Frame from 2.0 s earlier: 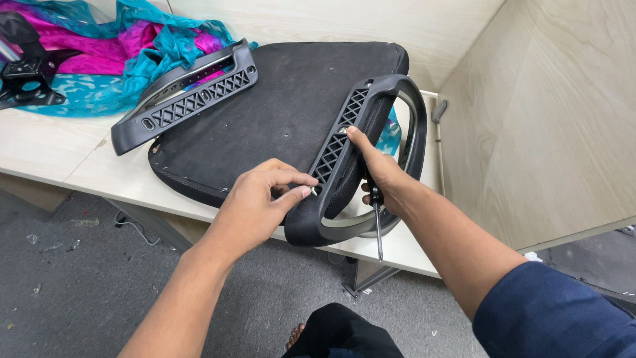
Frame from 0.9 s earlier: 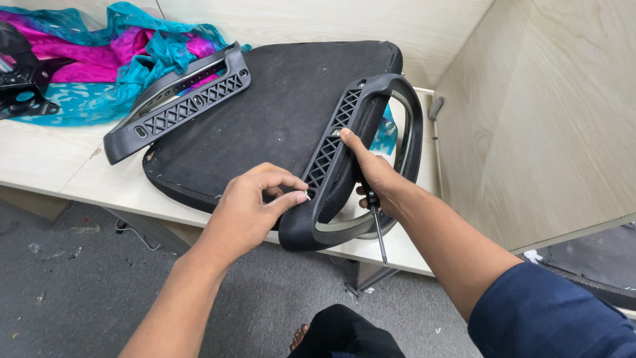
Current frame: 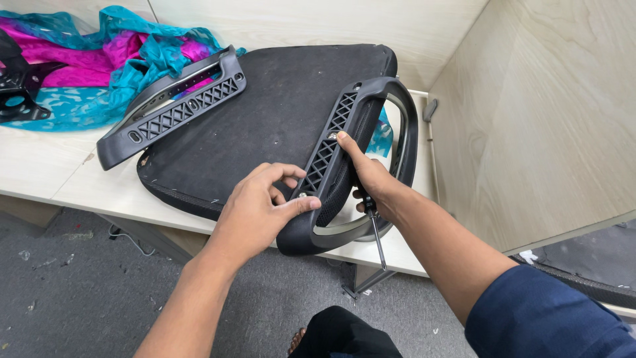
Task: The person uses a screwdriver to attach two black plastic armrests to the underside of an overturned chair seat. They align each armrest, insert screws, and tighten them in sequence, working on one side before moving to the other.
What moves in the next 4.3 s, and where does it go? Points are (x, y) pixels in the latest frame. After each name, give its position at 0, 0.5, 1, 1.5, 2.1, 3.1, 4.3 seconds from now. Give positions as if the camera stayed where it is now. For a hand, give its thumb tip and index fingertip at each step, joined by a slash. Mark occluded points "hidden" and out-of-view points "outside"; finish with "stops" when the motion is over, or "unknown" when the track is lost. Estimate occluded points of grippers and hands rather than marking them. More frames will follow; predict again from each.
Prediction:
black-handled screwdriver: (372, 215) (371, 213) (371, 215) (372, 215) (371, 215) (257, 137) (225, 123)
black plastic loop armrest: (350, 164) (349, 165) (348, 165) (349, 164) (352, 164) (350, 145) (350, 145)
left hand: (318, 206)/(305, 181) (308, 202)/(300, 182) (311, 197)/(298, 197) (299, 206)/(308, 195) (293, 180)/(282, 204) (193, 118)/(187, 130) (131, 65)/(134, 70)
right hand: (343, 136)/(334, 180) (344, 136)/(334, 180) (342, 135)/(335, 183) (343, 135)/(336, 183) (341, 138)/(358, 170) (231, 102)/(250, 95) (207, 81)/(230, 85)

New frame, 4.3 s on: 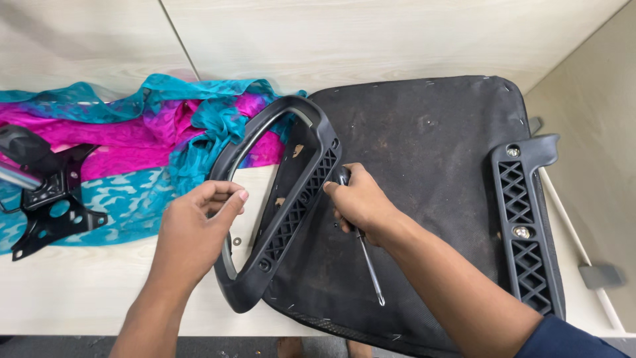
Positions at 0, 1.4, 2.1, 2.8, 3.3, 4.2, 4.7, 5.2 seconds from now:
black-handled screwdriver: (358, 231) (317, 222) (314, 244) (353, 241) (379, 227) (470, 243) (519, 220) outside
black plastic loop armrest: (527, 229) (527, 229) (527, 229) (527, 229) (527, 229) (527, 229) (527, 229) (549, 273)
black plastic loop armrest: (278, 202) (268, 177) (271, 185) (273, 192) stops
left hand: (244, 195)/(241, 193) (200, 221)/(195, 219) (194, 224)/(182, 215) (196, 216)/(197, 209) (310, 217)/(293, 208) (444, 233)/(433, 210) (512, 279)/(478, 232) (583, 268)/(522, 236)
right hand: (328, 184)/(343, 172) (285, 171)/(295, 194) (285, 195)/(295, 218) (335, 197)/(340, 201) (373, 231)/(366, 213) (458, 252)/(430, 182) (508, 201)/(498, 125) (616, 190)/outside

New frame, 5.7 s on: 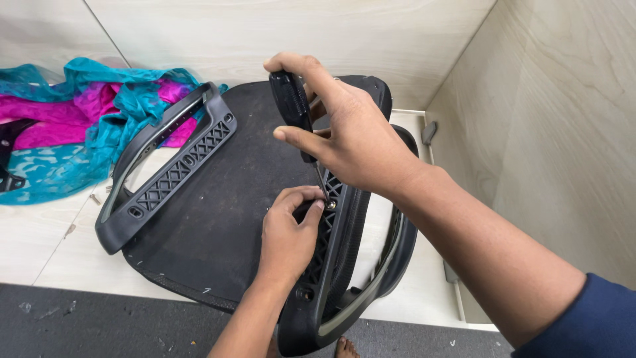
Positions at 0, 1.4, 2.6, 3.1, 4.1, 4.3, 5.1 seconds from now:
black-handled screwdriver: (306, 147) (265, 134) (303, 151) (312, 159) (320, 148) (308, 155) (319, 149)
black plastic loop armrest: (348, 239) (342, 238) (355, 236) (359, 234) (361, 226) stops
left hand: (320, 203)/(322, 198) (335, 227)/(324, 183) (348, 228)/(328, 185) (350, 230)/(325, 177) (353, 229)/(331, 178) (354, 229)/(340, 193) (367, 216)/(330, 173)
right hand: (281, 138)/(273, 64) (238, 136)/(222, 74) (263, 130)/(263, 101) (281, 106)/(324, 116) (277, 110)/(322, 112) (275, 133)/(285, 116) (273, 114)/(315, 108)

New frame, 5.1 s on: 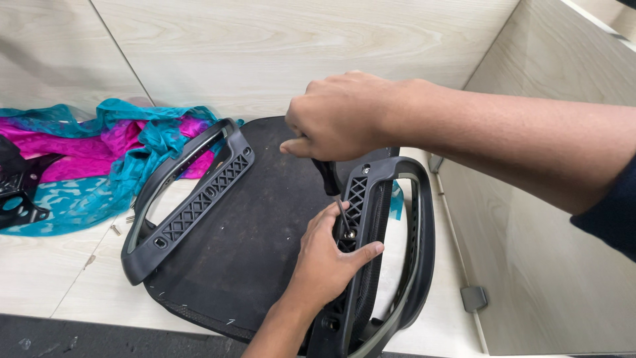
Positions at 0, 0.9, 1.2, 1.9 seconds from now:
left hand: (377, 246)/(340, 203) (351, 220)/(354, 218) (353, 221)/(352, 220) (351, 226)/(350, 220)
right hand: (287, 150)/(326, 144) (291, 142)/(335, 139) (301, 145)/(313, 132) (276, 154)/(310, 150)

